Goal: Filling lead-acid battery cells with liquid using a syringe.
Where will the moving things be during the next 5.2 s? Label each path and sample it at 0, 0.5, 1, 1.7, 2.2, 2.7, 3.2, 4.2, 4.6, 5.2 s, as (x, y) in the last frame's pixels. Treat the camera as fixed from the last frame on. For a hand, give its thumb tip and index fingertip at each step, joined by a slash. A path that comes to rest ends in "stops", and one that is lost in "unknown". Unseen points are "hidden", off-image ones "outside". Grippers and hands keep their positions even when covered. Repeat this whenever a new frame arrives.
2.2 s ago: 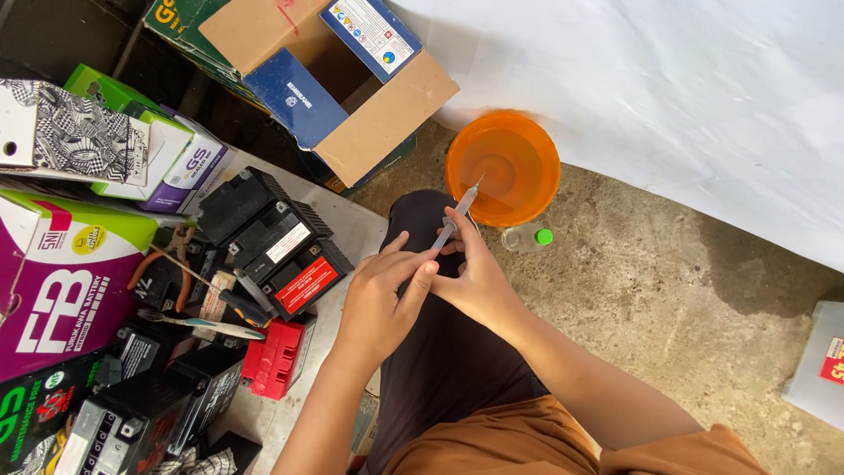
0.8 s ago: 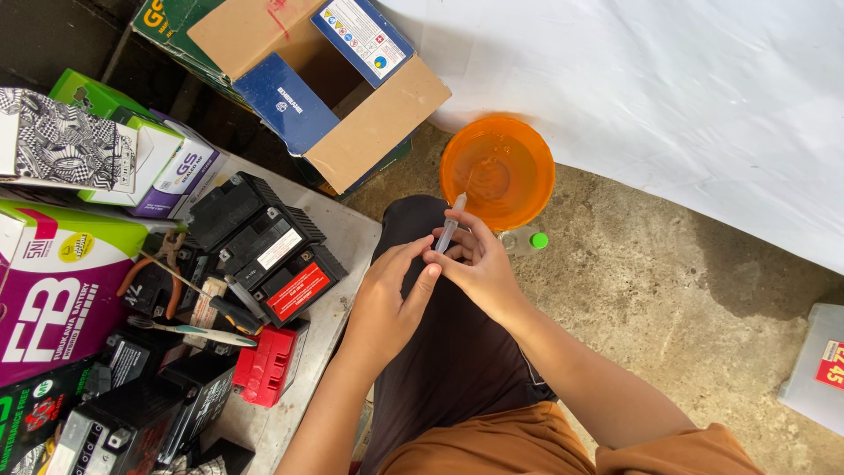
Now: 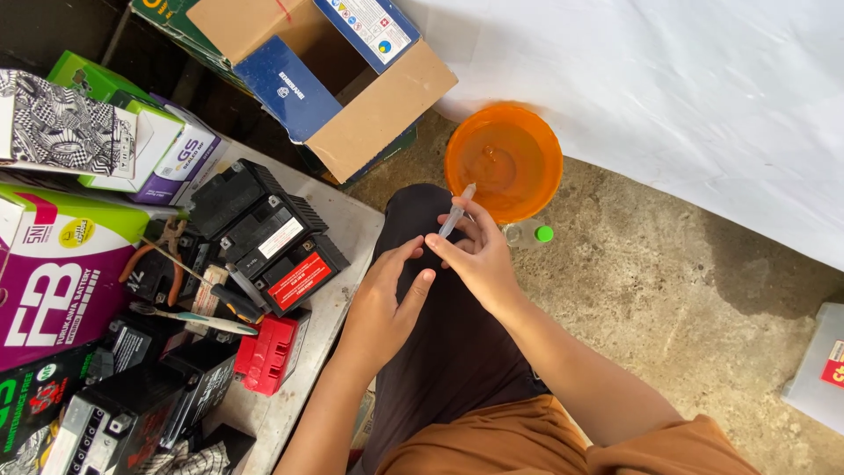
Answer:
left hand: (429, 274)/(418, 239) (438, 269)/(426, 236) (437, 267)/(427, 233) (440, 267)/(428, 234) stops
right hand: (427, 242)/(453, 202) (429, 242)/(454, 203) (429, 240)/(455, 204) (430, 238)/(453, 202) (432, 237)/(451, 203) (432, 236)/(449, 206) (430, 236)/(446, 206) (431, 235)/(437, 205) stops

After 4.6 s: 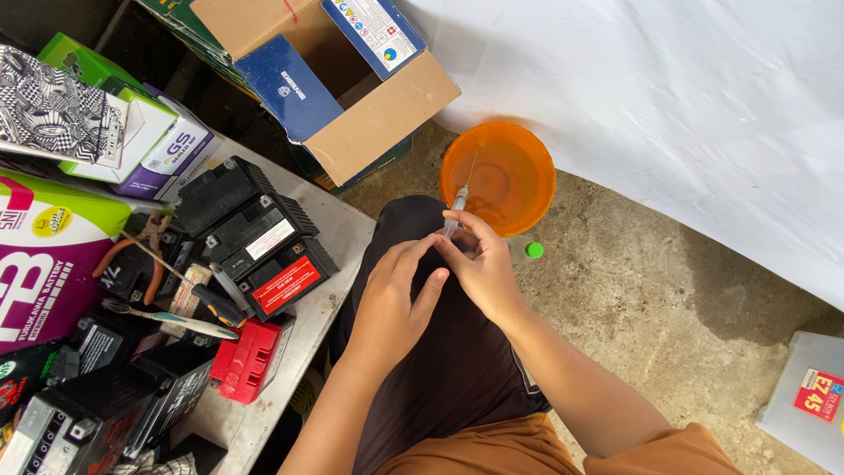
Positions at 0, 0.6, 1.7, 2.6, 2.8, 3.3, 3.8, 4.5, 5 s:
clear plastic syringe: (456, 211) (460, 212) (461, 210) (443, 217) (431, 208) (260, 297) (121, 400) (49, 458) outside
black battery with open cells and white label: (86, 418) (86, 418) (86, 418) (86, 418) (86, 418) (86, 418) (86, 418) (116, 452) (100, 463)
left hand: (447, 272)/(435, 236) (447, 270)/(433, 232) (443, 272)/(425, 233) (418, 294)/(399, 248) (384, 328)/(367, 283) outside (142, 438)/outside (169, 430)/outside (165, 456)/outside
right hand: (434, 238)/(443, 212) (432, 237)/(441, 216) (436, 230)/(444, 212) (430, 232)/(436, 217) (413, 246)/(424, 220) (294, 323)/(273, 296) (165, 418)/(128, 387) (42, 458)/(34, 412) outside

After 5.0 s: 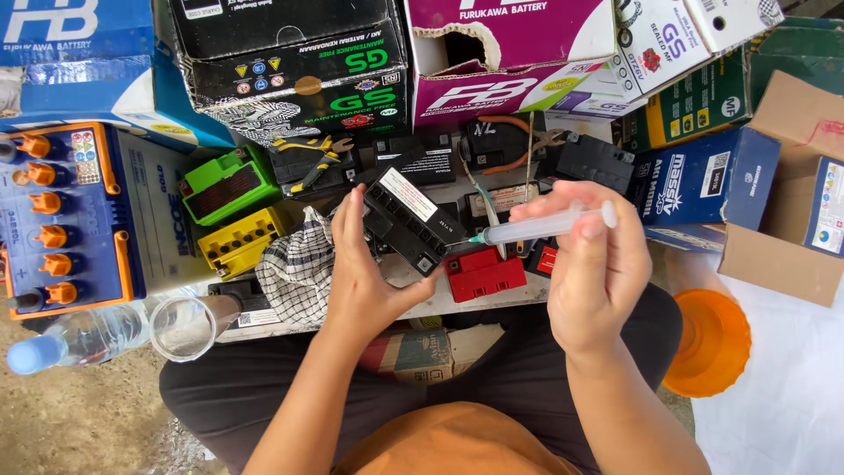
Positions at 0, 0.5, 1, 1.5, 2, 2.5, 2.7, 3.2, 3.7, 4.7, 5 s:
clear plastic syringe: (543, 227) (508, 228) (498, 228) (474, 222) (450, 229) (453, 221) (454, 218) (455, 216) (451, 213) (450, 210) (446, 232)
black battery with open cells and white label: (406, 220) (415, 221) (416, 227) (416, 228) (414, 228) (421, 231) stops
left hand: (435, 267)/(357, 191) (432, 275)/(377, 183) (427, 290)/(387, 185) (428, 287)/(388, 183) (428, 288)/(390, 181) (432, 234)/(438, 206) (435, 235)/(446, 204) (444, 243)/(459, 212) (439, 230)/(455, 211) (440, 230)/(453, 216) (436, 252)/(446, 239)
right hand: (589, 217)/(561, 189) (528, 219)/(513, 192) (516, 209)/(497, 184) (485, 202)/(463, 180) (446, 214)/(425, 174) (455, 203)/(430, 175) (456, 204)/(433, 181) (456, 202)/(433, 180) (455, 192)/(428, 173) (451, 190)/(425, 172) (440, 233)/(415, 209)

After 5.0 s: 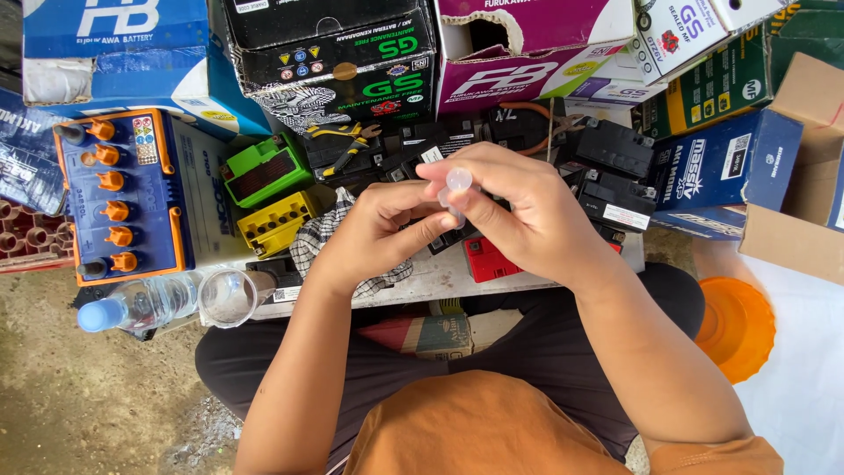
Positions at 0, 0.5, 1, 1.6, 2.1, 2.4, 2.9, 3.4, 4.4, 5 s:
right hand: (450, 196)/(428, 176) (451, 192)/(435, 174) (446, 193)/(434, 177) (450, 181)/(436, 168) (451, 175)/(437, 160) (452, 174)/(438, 159) (456, 172)/(442, 160) stops

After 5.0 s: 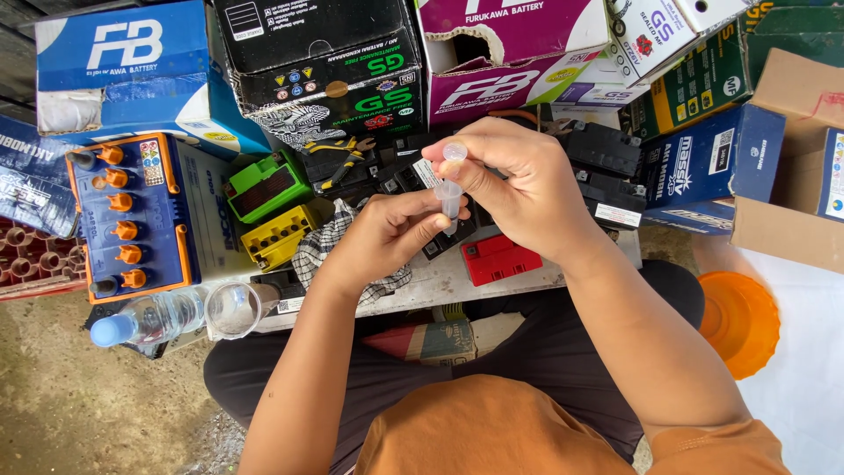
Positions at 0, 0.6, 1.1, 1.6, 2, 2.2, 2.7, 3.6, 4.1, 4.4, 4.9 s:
clear plastic syringe: (450, 194) (451, 193) (451, 193) (450, 195) (445, 197) (439, 199) (437, 207) (443, 205) (446, 200) stops
right hand: (445, 169)/(431, 158) (448, 167)/(433, 152) (447, 163)/(433, 152) (447, 167)/(433, 156) (438, 173)/(423, 159) (430, 175)/(412, 162) (428, 185)/(411, 175) (435, 180)/(418, 169) (434, 176)/(419, 159) stops

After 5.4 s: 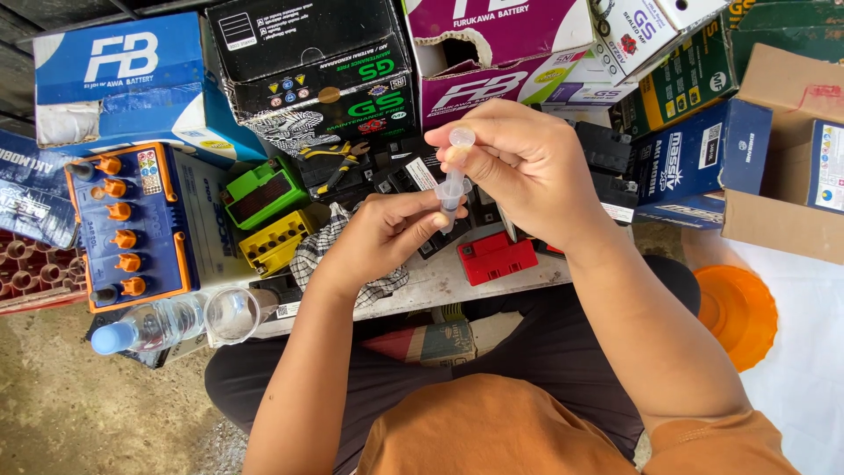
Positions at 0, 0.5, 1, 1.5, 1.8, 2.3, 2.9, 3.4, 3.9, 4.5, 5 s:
clear plastic syringe: (452, 187) (453, 186) (452, 184) (455, 184) (496, 216) (607, 305) (709, 342) (709, 352) (710, 353) (687, 350) (694, 350)
left hand: (443, 222)/(456, 210) (444, 221)/(458, 211) (441, 219)/(458, 208) (439, 218)/(453, 203) (426, 233)/(436, 185) (582, 380)/(599, 346) (659, 359)/(674, 356) (672, 352)/(682, 356) (660, 346)/(686, 357) (668, 355)/(698, 356) (658, 353)/(684, 352)
right hand: (454, 158)/(440, 138) (454, 149)/(441, 130) (452, 142)/(442, 122) (438, 207)/(422, 174) (453, 227)/(451, 184) (594, 286)/(600, 275) (663, 337)/(712, 328) (633, 348)/(698, 346) (643, 347)/(694, 346) (656, 348)/(685, 344) (671, 350)/(696, 346)

